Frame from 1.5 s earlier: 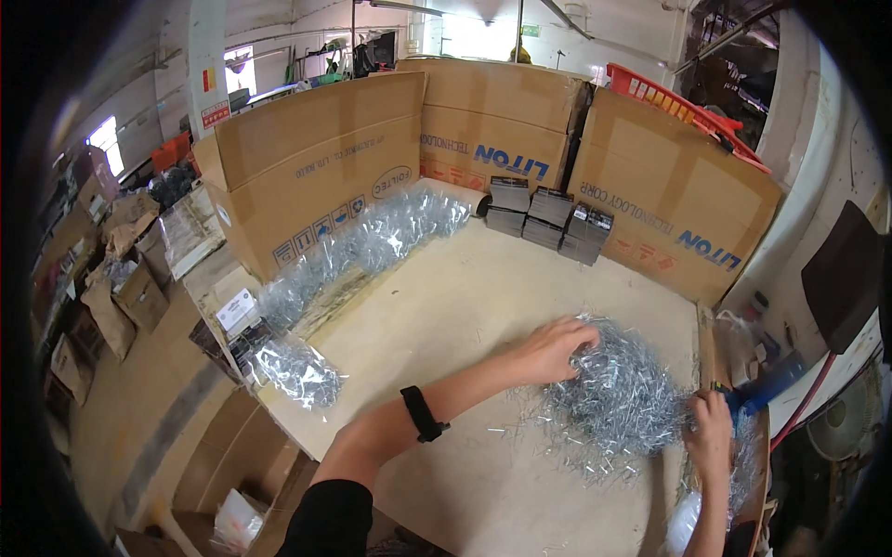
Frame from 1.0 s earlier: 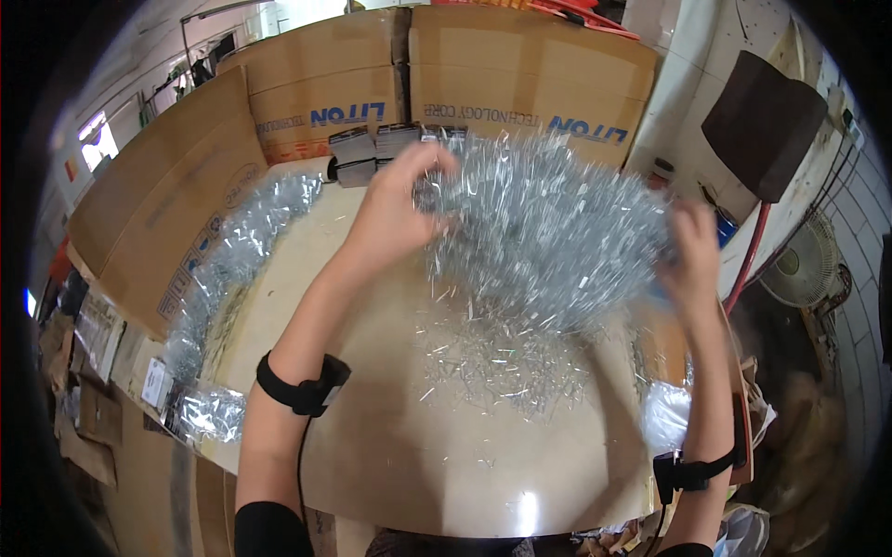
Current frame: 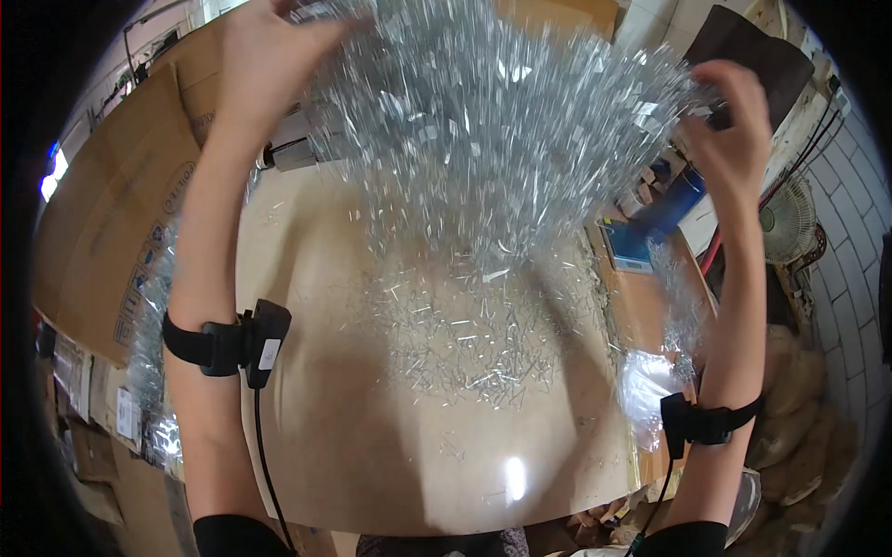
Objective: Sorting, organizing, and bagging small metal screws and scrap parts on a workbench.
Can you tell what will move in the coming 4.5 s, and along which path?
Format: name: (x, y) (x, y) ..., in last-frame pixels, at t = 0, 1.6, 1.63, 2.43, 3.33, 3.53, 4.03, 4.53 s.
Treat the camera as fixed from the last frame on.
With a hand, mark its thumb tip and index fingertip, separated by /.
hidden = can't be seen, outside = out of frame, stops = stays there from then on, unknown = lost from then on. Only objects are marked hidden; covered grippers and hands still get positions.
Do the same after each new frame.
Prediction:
large tangled clump of metal pins: (495, 125) (480, 188) stops
loose metal pins: (467, 334) (467, 334) (467, 334) (447, 392) (448, 404) (457, 421) stops
left hand: (343, 44)/(339, 9) (402, 180)/(391, 119) (401, 213)/(396, 148) (427, 474)/(426, 439) (436, 474)/(432, 450) (448, 487)/(447, 464) (402, 455)/(391, 437) (398, 460)/(392, 446)
right hand: (688, 111)/(694, 79) (566, 226)/(564, 183) (552, 261)/(545, 221) (469, 446)/(458, 407) (459, 452)/(456, 424) (566, 438)/(564, 419) (630, 417)/(631, 408) (629, 415)/(635, 419)

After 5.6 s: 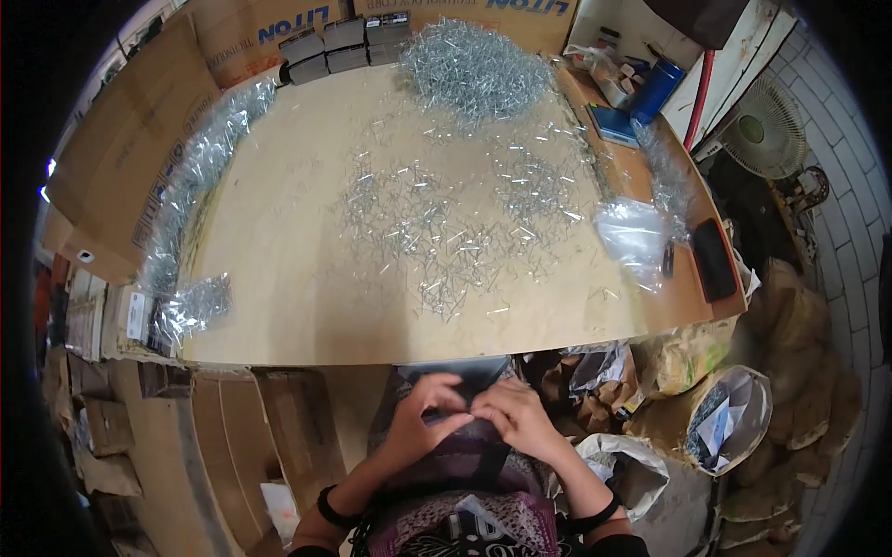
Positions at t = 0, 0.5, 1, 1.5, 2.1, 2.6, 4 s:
small clear zip bag: (464, 409) (462, 435) (460, 430) stops
left hand: (468, 408)/(462, 390) (452, 442)/(443, 437) (449, 434)/(450, 425) (456, 426)/(454, 417) (455, 424)/(453, 417) (458, 434)/(455, 424) (457, 443)/(456, 435)
right hand: (481, 408)/(482, 403) (478, 429)/(486, 426) (492, 377)/(503, 366) (465, 334)/(458, 308) (423, 333)/(426, 293) (408, 352)/(424, 301) (488, 422)/(482, 408)

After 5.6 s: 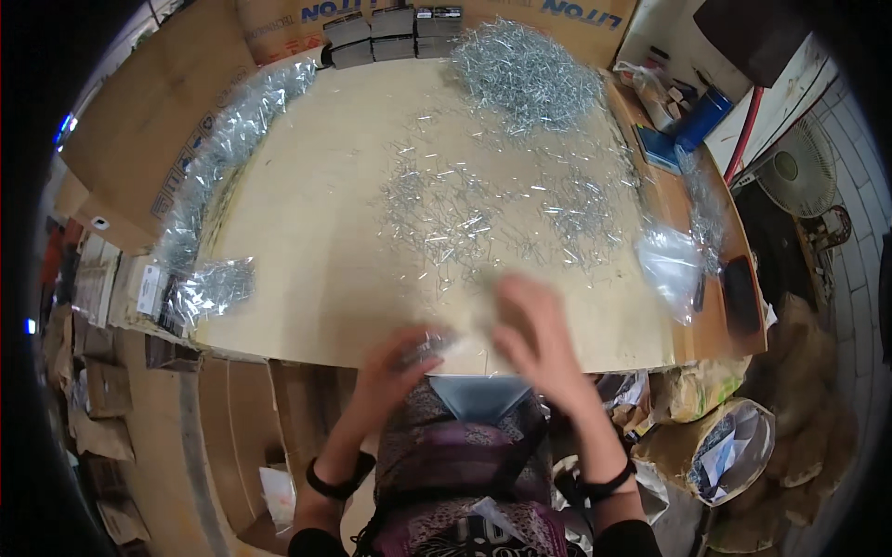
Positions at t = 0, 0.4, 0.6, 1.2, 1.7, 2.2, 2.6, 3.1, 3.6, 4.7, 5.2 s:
small clear zip bag: (432, 347) (420, 331) (440, 329) (228, 280) (238, 283) stops
small clear zip bag: hidden hidden hidden (665, 279) (477, 365) (477, 390) (494, 422) (491, 449) (478, 443) (485, 442) (488, 449)
loose metal pins: (485, 216) (485, 216) (485, 216) (485, 216) (485, 216) (485, 216) (485, 216) (485, 216) (485, 216) (479, 250) (482, 239)
left hand: (440, 367)/(437, 333) (432, 337)/(431, 310) (428, 330)/(431, 308) (236, 285)/(208, 287) (468, 378)/(473, 357) (460, 388)/(452, 379) (463, 415)/(470, 395) (483, 430)/(485, 422) (470, 445)/(464, 439) (472, 435)/(469, 428) (475, 449)/(472, 441)
right hand: (493, 356)/(499, 311) (464, 318)/(464, 281) (452, 315)/(455, 310) (650, 296)/(654, 287) (500, 398)/(504, 395) (499, 403)/(506, 393) (515, 418)/(517, 416) (508, 440)/(498, 423) (501, 449)/(507, 442) (530, 338)/(516, 309) (519, 398)/(497, 379)

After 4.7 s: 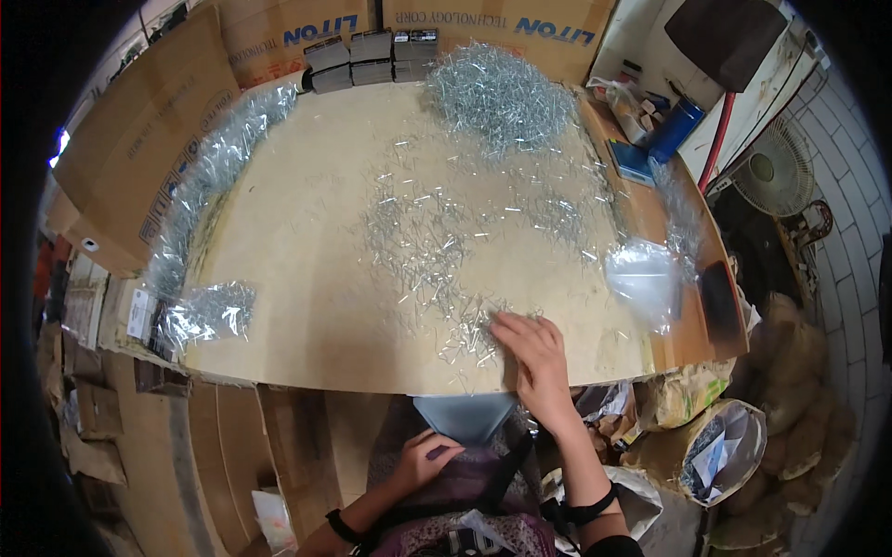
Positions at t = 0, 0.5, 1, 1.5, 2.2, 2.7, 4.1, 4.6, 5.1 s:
small clear zip bag: (471, 458) (475, 465) (474, 454) (474, 453) (477, 453) (456, 461) (239, 308) stops
loose metal pins: (457, 272) (460, 262) (453, 250) (453, 250) (453, 250) (453, 250) (453, 240) (466, 244) (459, 236)
left hand: (459, 452)/(455, 445) (462, 465)/(459, 458) (461, 462)/(458, 454) (460, 464)/(460, 457) (461, 461)/(461, 456) (461, 482)/(464, 441) (446, 325)/(442, 286) (484, 356)/(495, 324) (477, 354)/(482, 320)
right hand: (509, 356)/(495, 328) (502, 414)/(479, 396) (505, 407)/(487, 379) (517, 437)/(513, 426) (487, 459)/(484, 436) (489, 470)/(470, 454) (496, 400)/(496, 386) (560, 288)/(559, 270) (600, 394)/(599, 377)

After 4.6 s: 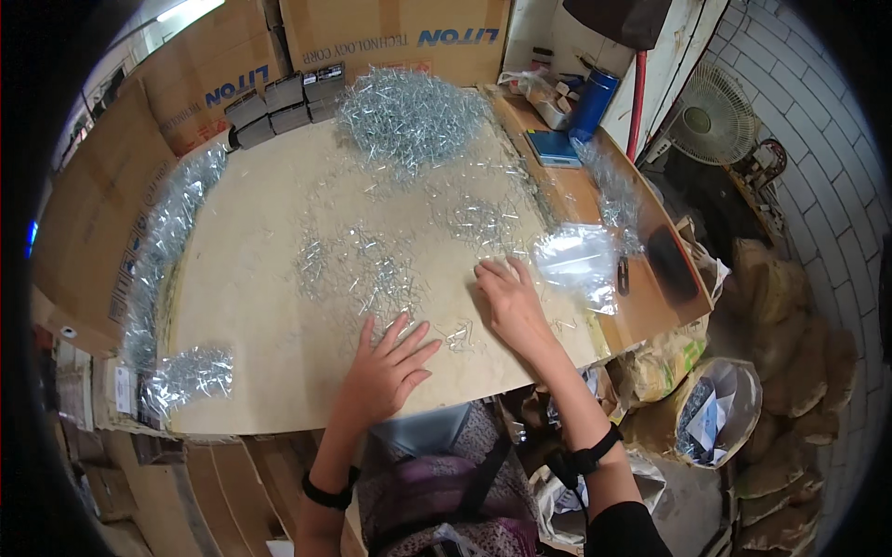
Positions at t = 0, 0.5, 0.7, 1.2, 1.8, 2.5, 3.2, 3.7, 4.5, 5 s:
small clear zip bag: hidden hidden hidden hidden (591, 280) (595, 288) (469, 359) (445, 380) (442, 473) (438, 468)
left hand: (426, 374)/(429, 342) (420, 374)/(418, 341) (419, 371)/(417, 339) (408, 367)/(408, 337) (407, 365)/(404, 336) (373, 336)/(365, 316) (449, 346)/(449, 329) (423, 371)/(416, 366) (428, 474)/(420, 470) (431, 467)/(429, 460)
right hand: (488, 293)/(482, 277) (556, 388)/(548, 371) (585, 374)/(578, 357) (644, 318)/(645, 299) (583, 298)/(582, 294) (608, 274)/(606, 264) (486, 315)/(483, 317) (455, 382)/(458, 359) (456, 469)/(465, 464) (419, 384)/(425, 360)

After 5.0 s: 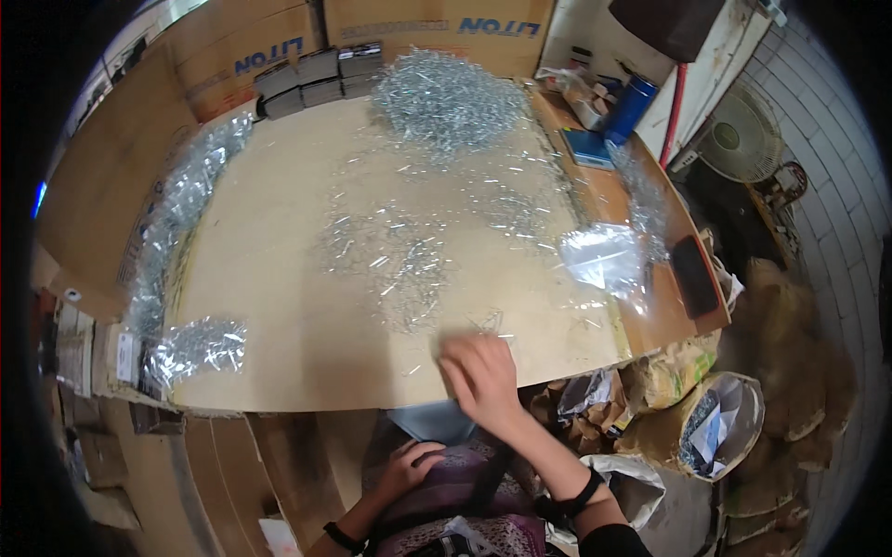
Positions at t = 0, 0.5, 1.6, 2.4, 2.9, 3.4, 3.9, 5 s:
loose metal pins: (415, 253) (416, 286) (417, 288) (425, 279) (415, 280) (401, 254) stops
right hand: (442, 371)/(451, 347) (466, 368)/(434, 343) (427, 417)/(420, 401) (681, 320)/(684, 315) (413, 422)/(415, 352) (486, 435)/(467, 413) (469, 435)/(453, 411) (475, 460)/(471, 447)

